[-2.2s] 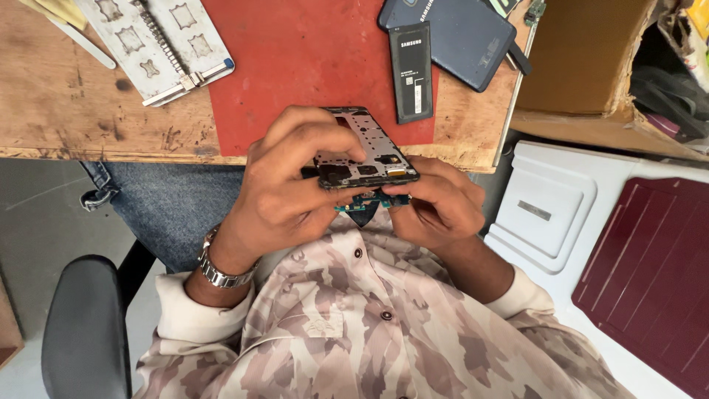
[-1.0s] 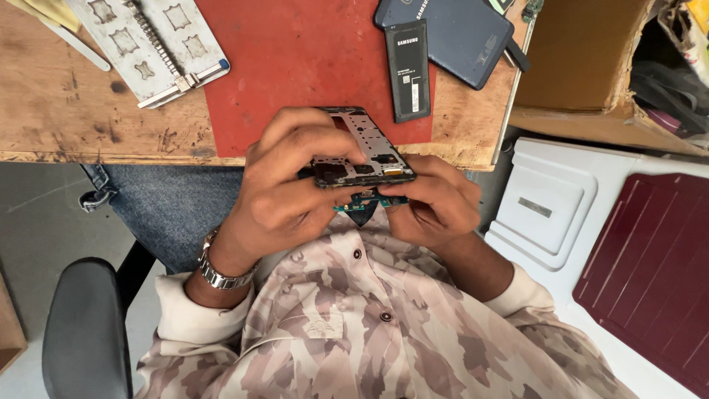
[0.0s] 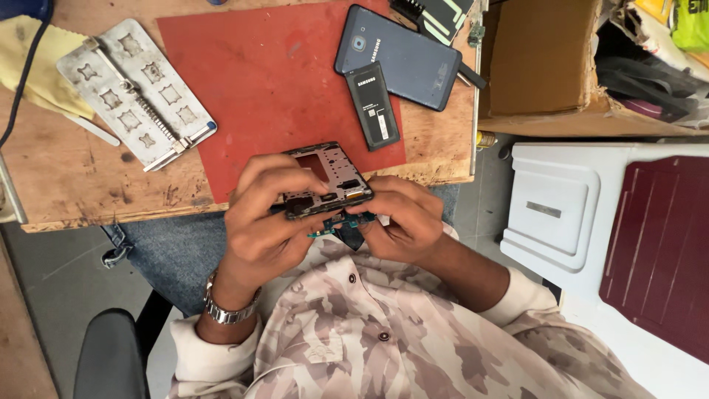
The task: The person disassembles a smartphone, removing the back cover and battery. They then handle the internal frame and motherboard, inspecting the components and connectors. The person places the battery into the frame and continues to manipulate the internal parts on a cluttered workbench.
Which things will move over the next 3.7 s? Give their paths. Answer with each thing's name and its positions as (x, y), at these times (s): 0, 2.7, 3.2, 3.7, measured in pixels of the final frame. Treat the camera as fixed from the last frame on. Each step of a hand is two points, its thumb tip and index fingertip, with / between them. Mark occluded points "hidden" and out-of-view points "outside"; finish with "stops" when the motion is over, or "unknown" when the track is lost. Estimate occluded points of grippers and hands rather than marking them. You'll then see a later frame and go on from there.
right hand: (350, 207)/(355, 201) outside unknown

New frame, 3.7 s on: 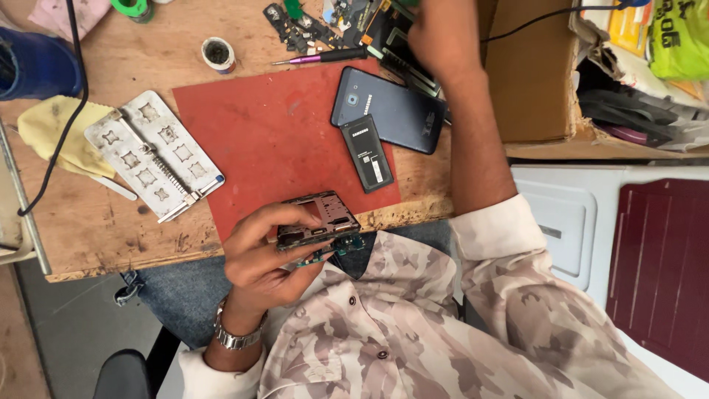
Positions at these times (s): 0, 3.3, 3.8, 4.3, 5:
phone frame with teal motherboard: (319, 224) (304, 223) (295, 205) (295, 198) (287, 204)
green-handled screwdriver: (405, 6) (382, 50) stops
left hand: (326, 249)/(324, 236) (311, 232)/(306, 216) (297, 206)/(290, 192) (288, 175)/(289, 158) (257, 193)/(261, 179)

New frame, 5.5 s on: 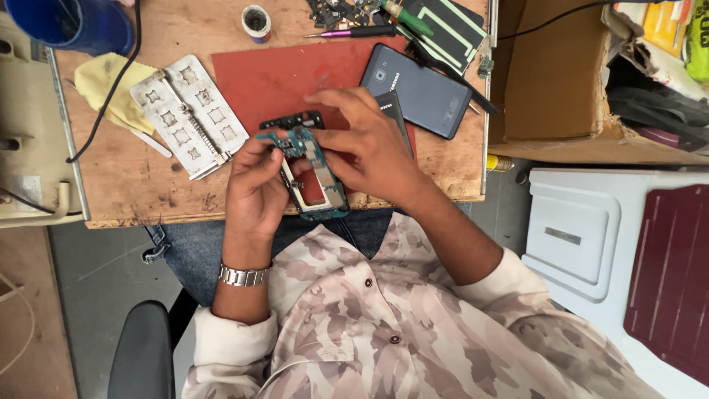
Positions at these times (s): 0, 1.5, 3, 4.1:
phone frame with teal motherboard: (306, 167) (320, 106) (488, 91) (319, 141)
left hand: (276, 150)/(278, 136) (335, 174)/(325, 126) (327, 145)/(316, 118) (278, 89)/(268, 78)
right hand: (328, 154)/(315, 137) (349, 130)/(349, 114) (529, 41)/(521, 68) (287, 101)/(304, 105)

